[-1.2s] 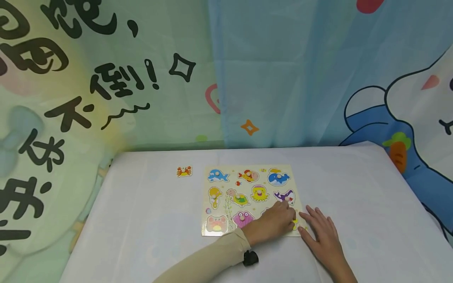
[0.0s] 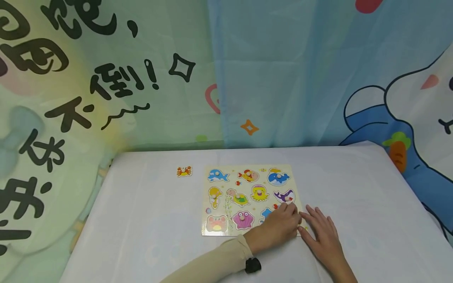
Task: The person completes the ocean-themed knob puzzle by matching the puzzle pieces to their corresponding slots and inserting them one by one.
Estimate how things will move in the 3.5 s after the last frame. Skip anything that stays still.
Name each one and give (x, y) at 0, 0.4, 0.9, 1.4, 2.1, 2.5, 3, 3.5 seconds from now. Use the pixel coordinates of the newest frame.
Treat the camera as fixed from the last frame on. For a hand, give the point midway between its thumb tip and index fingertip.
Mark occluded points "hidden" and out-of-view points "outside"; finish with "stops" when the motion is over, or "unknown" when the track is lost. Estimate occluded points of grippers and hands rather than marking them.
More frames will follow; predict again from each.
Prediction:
red and orange crab puzzle piece: (184, 171) (184, 171) (184, 171) (185, 171) (185, 172) (197, 186) (217, 219) (219, 223)
left hand: (304, 221) (304, 219) (278, 202) (204, 169) (196, 173) (207, 187) (224, 214) (227, 221)

